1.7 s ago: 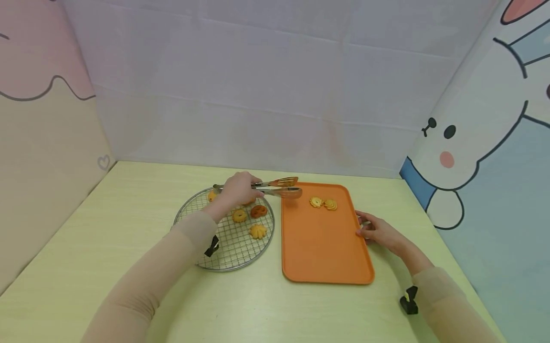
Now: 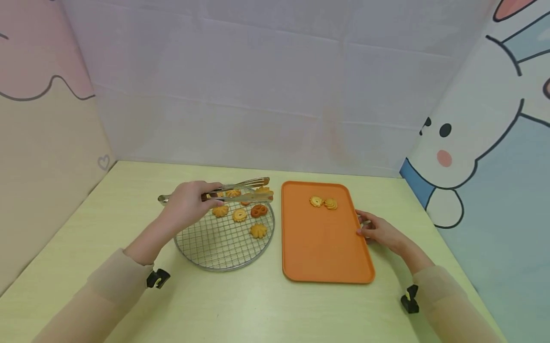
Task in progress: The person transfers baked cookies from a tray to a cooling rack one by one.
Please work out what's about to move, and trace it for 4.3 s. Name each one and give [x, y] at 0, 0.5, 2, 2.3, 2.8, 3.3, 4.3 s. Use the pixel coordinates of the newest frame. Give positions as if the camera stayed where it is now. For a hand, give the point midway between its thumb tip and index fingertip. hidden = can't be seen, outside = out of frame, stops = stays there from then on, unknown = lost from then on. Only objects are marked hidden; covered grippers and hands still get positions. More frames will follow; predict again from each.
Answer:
metal tongs: [217, 194] [206, 211] [199, 236] [199, 236] [197, 233] [212, 218] [254, 194]
golden swirl cookie: [263, 192] [253, 209] [244, 242] stops
left hand: [222, 195] [211, 212] [204, 237] [204, 237] [203, 234] [217, 219] [259, 194]

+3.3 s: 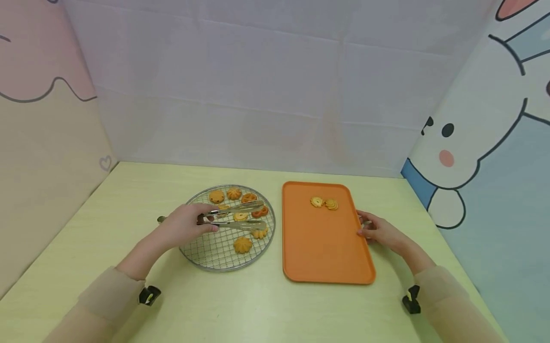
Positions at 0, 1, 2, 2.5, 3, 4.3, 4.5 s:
metal tongs: [212, 218] [254, 194] [279, 190] [284, 193] [284, 194] [281, 191] [280, 189]
left hand: [217, 220] [259, 194] [283, 191] [287, 194] [289, 195] [286, 193] [284, 190]

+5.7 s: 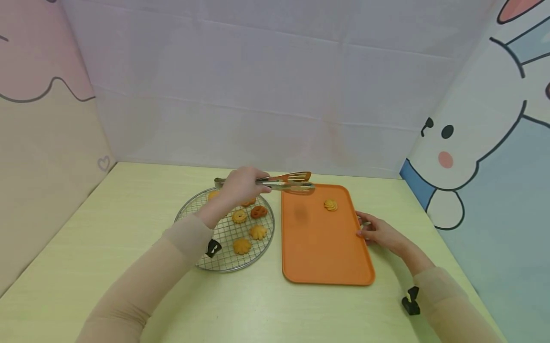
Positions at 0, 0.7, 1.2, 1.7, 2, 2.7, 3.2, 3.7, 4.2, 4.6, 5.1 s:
metal tongs: [265, 182] [247, 186] [231, 193] [211, 207] [200, 217] [180, 232] [178, 232] [178, 229] [186, 218] [200, 206] [226, 191]
pale ring cookie: [305, 185] [294, 186] [282, 191] [264, 203] [251, 212] [230, 230] stops
left hand: [269, 183] [253, 187] [236, 193] [217, 209] [205, 218] [187, 233] [185, 233] [186, 230] [193, 219] [207, 207] [232, 193]

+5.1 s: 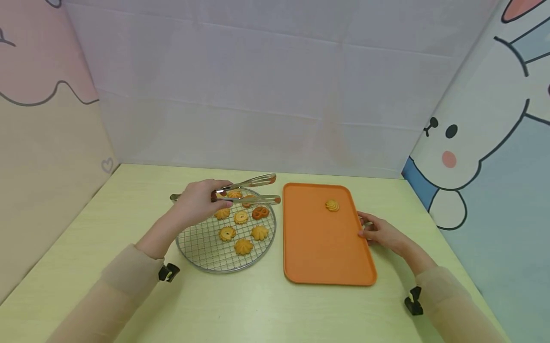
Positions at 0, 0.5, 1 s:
metal tongs: [225, 193] [251, 183] [271, 184]
left hand: [232, 195] [257, 184] [275, 185]

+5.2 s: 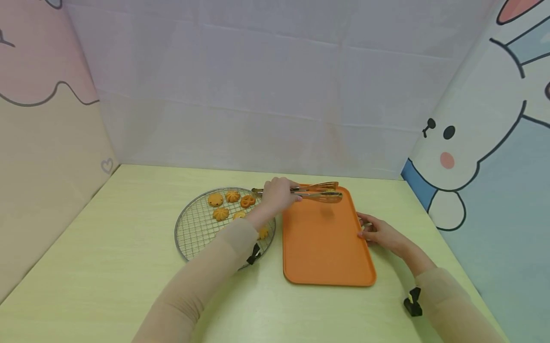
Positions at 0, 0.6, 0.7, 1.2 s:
metal tongs: [297, 191] [288, 186] [286, 187] [273, 186]
golden swirl cookie: [332, 191] [327, 187] [324, 187] [313, 183]
left hand: [301, 192] [293, 188] [290, 188] [278, 185]

